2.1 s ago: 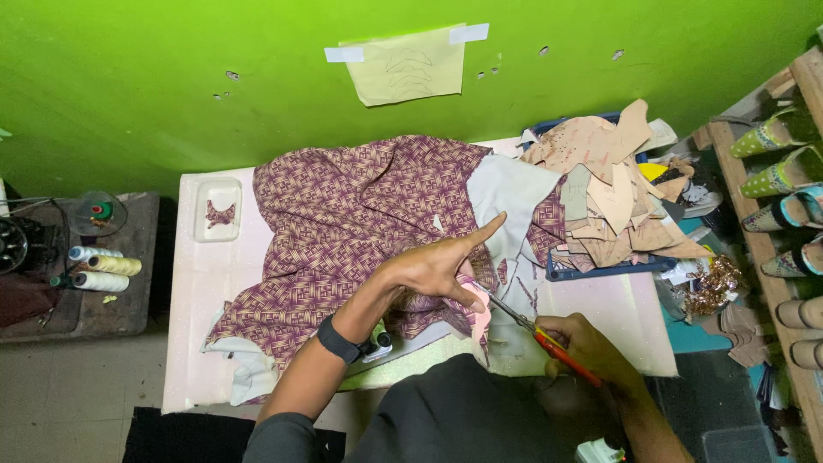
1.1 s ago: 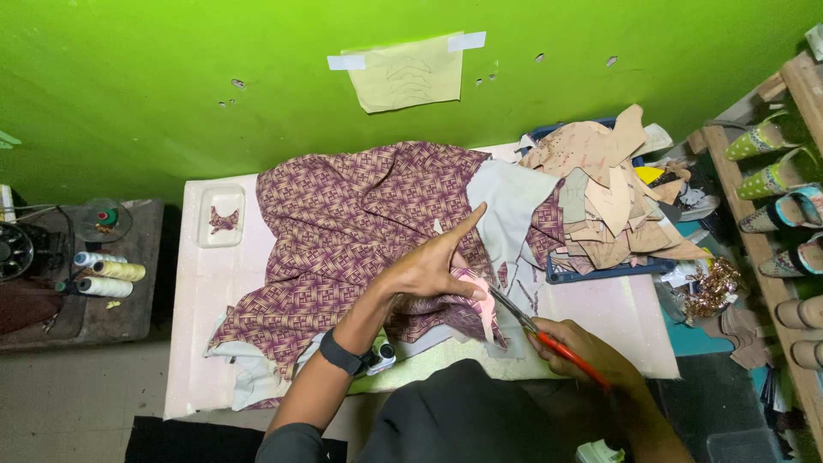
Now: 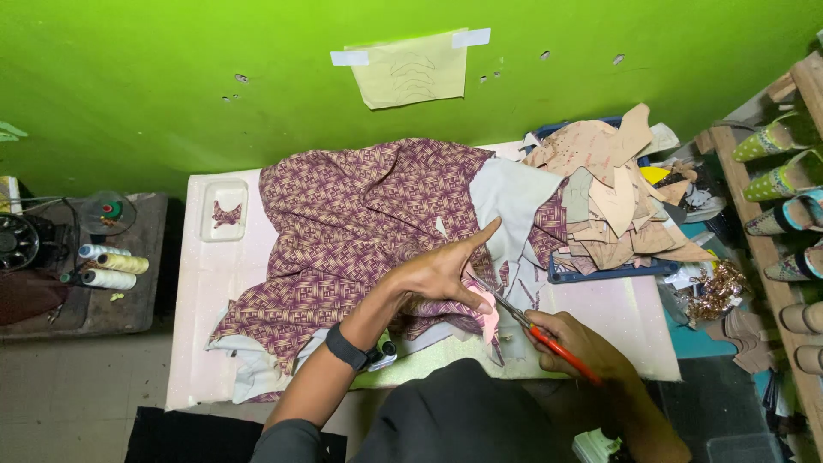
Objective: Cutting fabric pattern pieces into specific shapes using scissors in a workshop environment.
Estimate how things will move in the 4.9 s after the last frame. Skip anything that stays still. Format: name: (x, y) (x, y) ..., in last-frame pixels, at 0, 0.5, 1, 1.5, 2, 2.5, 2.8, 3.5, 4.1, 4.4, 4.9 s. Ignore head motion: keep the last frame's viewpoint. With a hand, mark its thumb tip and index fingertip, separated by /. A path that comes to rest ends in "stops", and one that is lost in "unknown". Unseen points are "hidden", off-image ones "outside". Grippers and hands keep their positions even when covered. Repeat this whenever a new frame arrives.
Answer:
scissors with orange and yellow handles: (530, 325) (531, 325) (530, 323) (526, 319) (569, 273) (548, 253) (542, 253) (517, 260) (532, 232) (520, 232) (545, 264)
small pink pattern template: (487, 306) (486, 308) (485, 305) (487, 303) (489, 261) (479, 247) (475, 245) (481, 271) (485, 239) (477, 241) (504, 280)
left hand: (486, 315)/(492, 218) (484, 313)/(494, 220) (485, 315)/(490, 219) (483, 313)/(484, 216) (484, 265)/(487, 237) (473, 246)/(470, 237) (471, 242)/(466, 236) (484, 270)/(485, 260) (498, 346)/(494, 341) (505, 340)/(513, 343) (506, 292)/(518, 259)
right hand: (536, 362)/(536, 344) (533, 369)/(544, 339) (534, 369)/(549, 341) (519, 364)/(540, 334) (527, 304)/(550, 290) (518, 265)/(531, 255) (520, 270)/(528, 253) (497, 285)/(508, 276) (502, 262)/(518, 253) (496, 264)/(508, 253) (521, 294)/(532, 277)

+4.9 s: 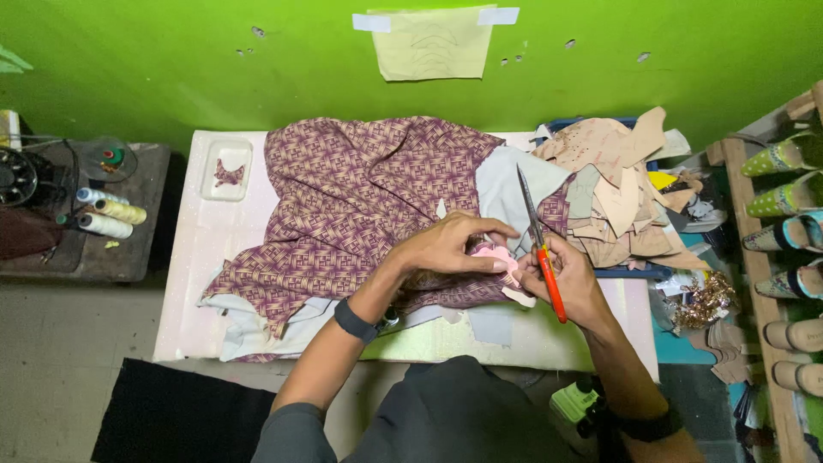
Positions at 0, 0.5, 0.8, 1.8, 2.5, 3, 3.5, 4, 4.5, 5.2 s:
scissors with orange and yellow handles: (541, 247) (546, 251) (543, 253) (540, 259) (564, 288) (566, 277) (549, 284) stops
small pink pattern template: (499, 258) (505, 263) (505, 267) (490, 260) (475, 250) (476, 254) (481, 262) (482, 259) (478, 250) (478, 239)
left hand: (500, 269)/(515, 238) (489, 247)/(491, 243) (491, 259)/(483, 258) (492, 266)/(498, 262) (481, 258)/(487, 252) (482, 265)/(488, 259) (483, 273)/(491, 268) (483, 266)/(489, 262) (482, 256)/(488, 252) (485, 248)/(488, 246)
right hand: (514, 275)/(527, 259) (527, 282)/(535, 272) (524, 282)/(535, 271) (521, 285)/(537, 275) (564, 325)/(571, 270) (565, 309)/(578, 251) (548, 324)/(554, 268) (545, 320)/(563, 265) (551, 312)/(582, 276) (543, 316)/(555, 277)

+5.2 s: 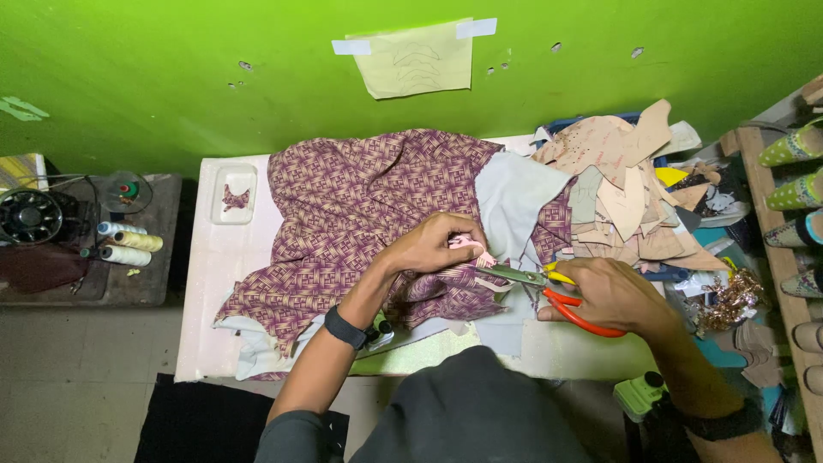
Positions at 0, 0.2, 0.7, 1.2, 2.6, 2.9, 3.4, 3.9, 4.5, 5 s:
scissors with orange and yellow handles: (545, 283) (544, 283) (537, 286) (537, 288) (535, 290) stops
small pink pattern template: (472, 246) (472, 245) (467, 250) (463, 256) (459, 262) (458, 262) (459, 263) stops
left hand: (479, 254)/(483, 252) (480, 255)/(484, 248) (474, 254)/(482, 249) (473, 253)/(481, 251) (475, 258)/(485, 257) (475, 258)/(483, 258) (476, 260)/(486, 258) (482, 269)/(489, 266) stops
right hand: (542, 321)/(555, 280) (537, 316)/(554, 286) (532, 316)/(556, 302) (531, 316)/(553, 306) (532, 327)/(548, 307) (532, 324)/(549, 307) (527, 326)/(546, 304) (528, 325)/(555, 305) (524, 327)/(535, 294) (527, 329)/(547, 302)

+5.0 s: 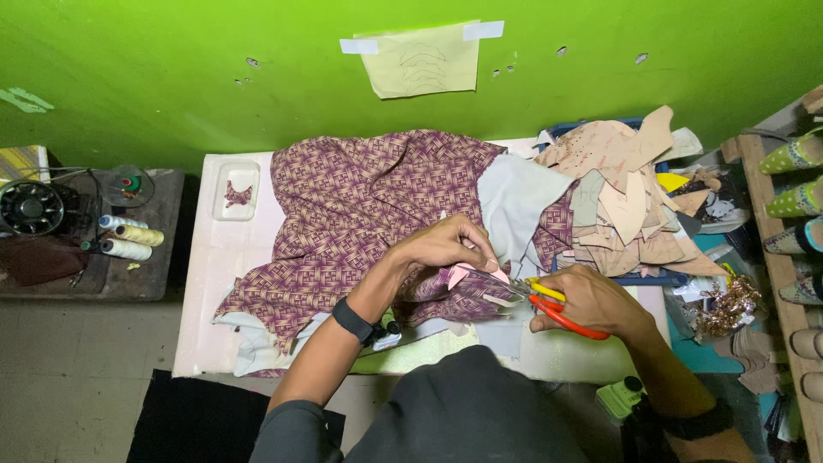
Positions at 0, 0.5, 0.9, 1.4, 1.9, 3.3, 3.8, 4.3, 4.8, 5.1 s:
scissors with orange and yellow handles: (531, 293) (576, 278) (527, 239) (511, 216) (524, 220) (475, 243) (480, 247) (478, 251) (494, 203) (545, 183)
purple patterned fabric: (381, 230) (378, 229) (380, 237) (382, 233) (382, 233) (365, 234) (362, 233) (367, 237) (372, 238) (378, 234)
small pink pattern template: (465, 269) (449, 247) (462, 243) (461, 233) (464, 247) (467, 276) (462, 278) (470, 282) (470, 240) (500, 223)
left hand: (488, 268)/(496, 266) (470, 241)/(476, 239) (477, 232)/(481, 227) (470, 226)/(473, 220) (475, 249)/(465, 224) (456, 279)/(454, 242) (451, 286)/(453, 248) (457, 285)/(461, 243) (507, 317)/(521, 302) (463, 251)/(473, 239)
right hand: (529, 332)/(549, 305) (549, 309)/(572, 299) (498, 257)/(507, 244) (477, 238)/(494, 237) (496, 242)/(513, 239) (467, 274)/(479, 260) (468, 275)/(476, 266) (472, 283)/(476, 269) (477, 240)/(486, 229) (510, 223)/(525, 214)

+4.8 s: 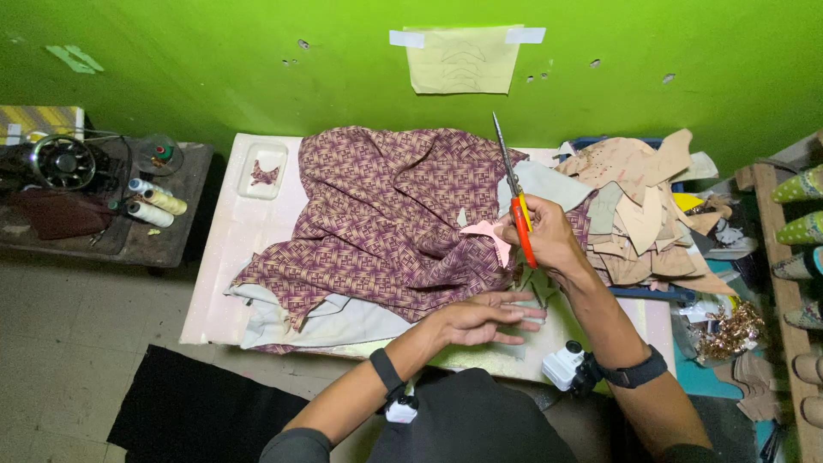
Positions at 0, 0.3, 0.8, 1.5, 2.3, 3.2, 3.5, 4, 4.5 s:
scissors with orange and yellow handles: (517, 198) (569, 181) (584, 213) (552, 239) (548, 244) (535, 250) (535, 248) (533, 253) (531, 316)
purple patterned fabric: (395, 223) (401, 218) (408, 219) (406, 213) (408, 214) (412, 215) stops
small pink pattern template: (490, 233) (521, 217) (531, 239) (510, 262) (510, 265) (503, 265) (501, 268) (495, 262) (489, 252)
left hand: (518, 311)/(534, 298) (482, 243)/(492, 233) (474, 249)/(490, 246) (478, 266)/(489, 257) (480, 262)/(482, 253) (501, 283)/(495, 270) (501, 286)/(495, 272) (494, 274)/(485, 262) (486, 261)/(468, 233)
right hand: (496, 233)/(506, 223) (531, 218)/(546, 210) (541, 240)/(561, 234) (517, 265)/(536, 259) (514, 269)/(533, 267) (506, 273)/(521, 269) (504, 271)/(520, 270) (509, 271)/(521, 273) (528, 329)/(534, 346)

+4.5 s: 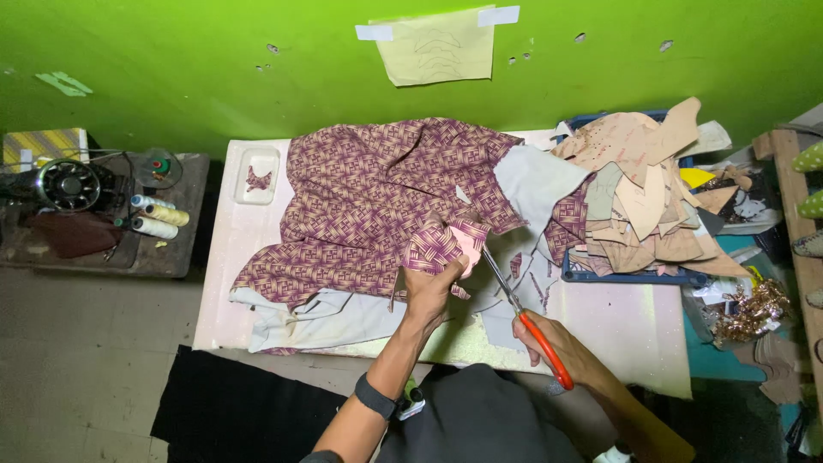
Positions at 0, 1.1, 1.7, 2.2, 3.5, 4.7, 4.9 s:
scissors with orange and yellow handles: (519, 310) (508, 298) (506, 295) (507, 291) (504, 288) (507, 292) (512, 296)
left hand: (464, 258)/(447, 230) (470, 267)/(461, 253) (470, 264)/(461, 247) (473, 263)/(468, 249) (476, 260)/(467, 245) (473, 257)/(464, 240) (469, 260)/(460, 235)
right hand: (515, 324)/(523, 340) (502, 307)/(520, 325) (500, 308)/(513, 324) (502, 301)/(508, 320) (504, 294)/(506, 322) (511, 293)/(513, 329) (515, 301)/(524, 335)

